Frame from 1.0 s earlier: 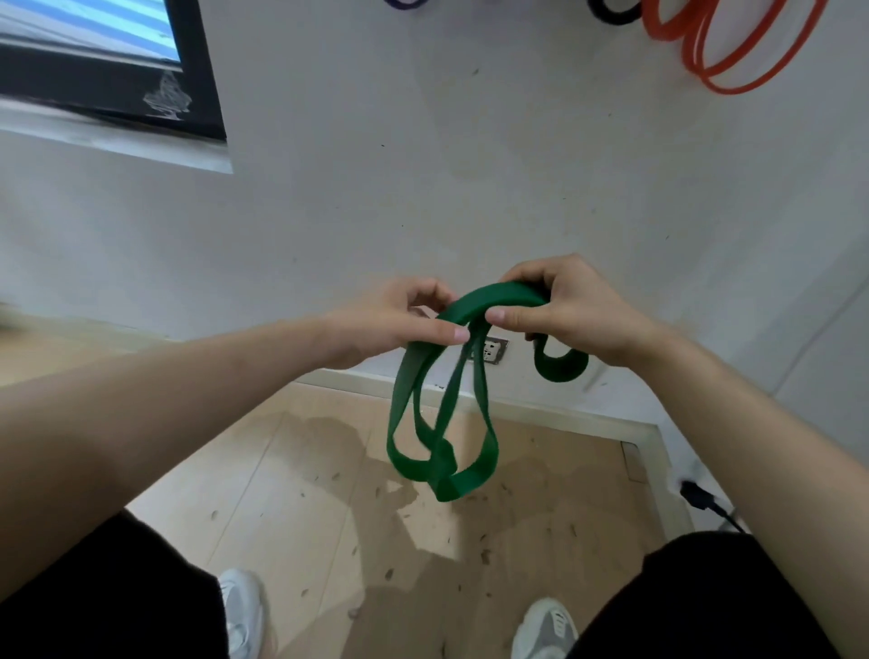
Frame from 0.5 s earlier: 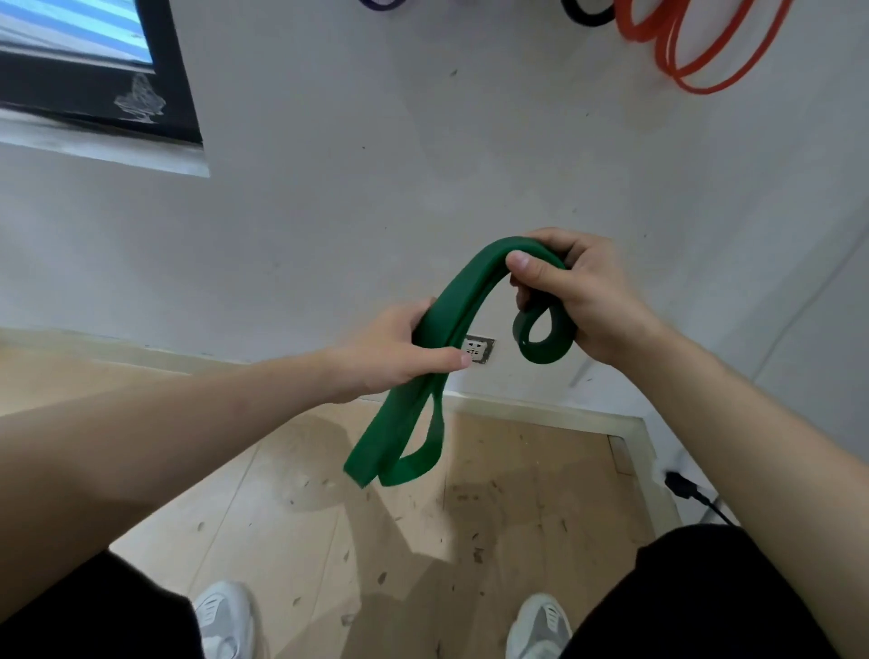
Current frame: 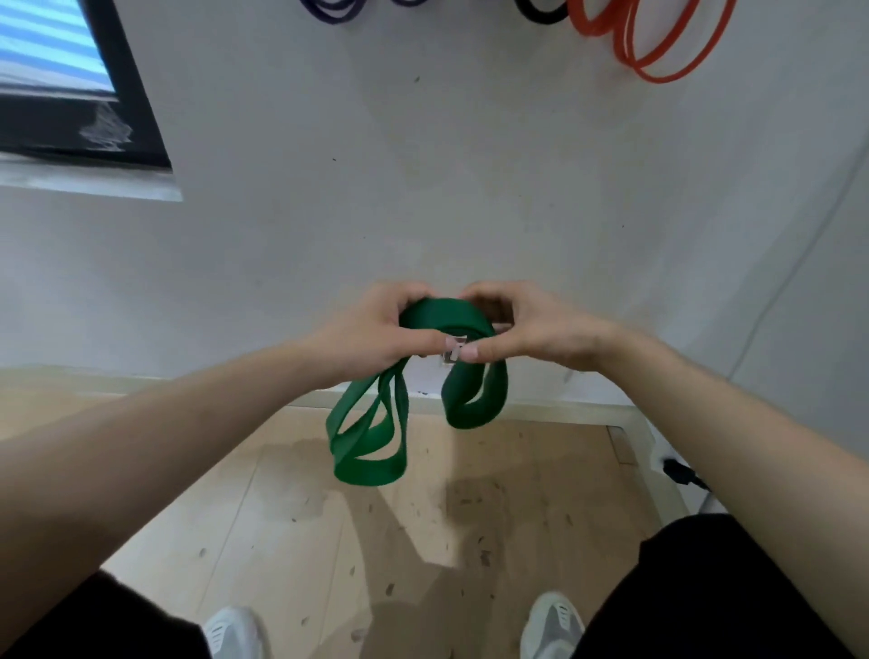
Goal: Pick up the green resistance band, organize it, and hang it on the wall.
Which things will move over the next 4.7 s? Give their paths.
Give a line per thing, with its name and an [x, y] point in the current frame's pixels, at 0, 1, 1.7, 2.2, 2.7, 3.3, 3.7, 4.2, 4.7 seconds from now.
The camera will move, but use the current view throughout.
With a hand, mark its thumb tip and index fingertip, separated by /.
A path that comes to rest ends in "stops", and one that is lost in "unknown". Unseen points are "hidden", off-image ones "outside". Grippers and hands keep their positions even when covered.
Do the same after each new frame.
green resistance band: [432, 315] [451, 305] [468, 284] [464, 240] outside outside outside outside outside
left hand: [457, 342]/[454, 326] [437, 353]/[447, 315] [461, 317]/[455, 298] [486, 257]/[481, 224] [676, 17]/outside outside outside outside outside
right hand: [460, 357]/[452, 328] [474, 304]/[465, 289] [524, 297]/[505, 282] [487, 281]/[486, 253] outside outside outside outside outside

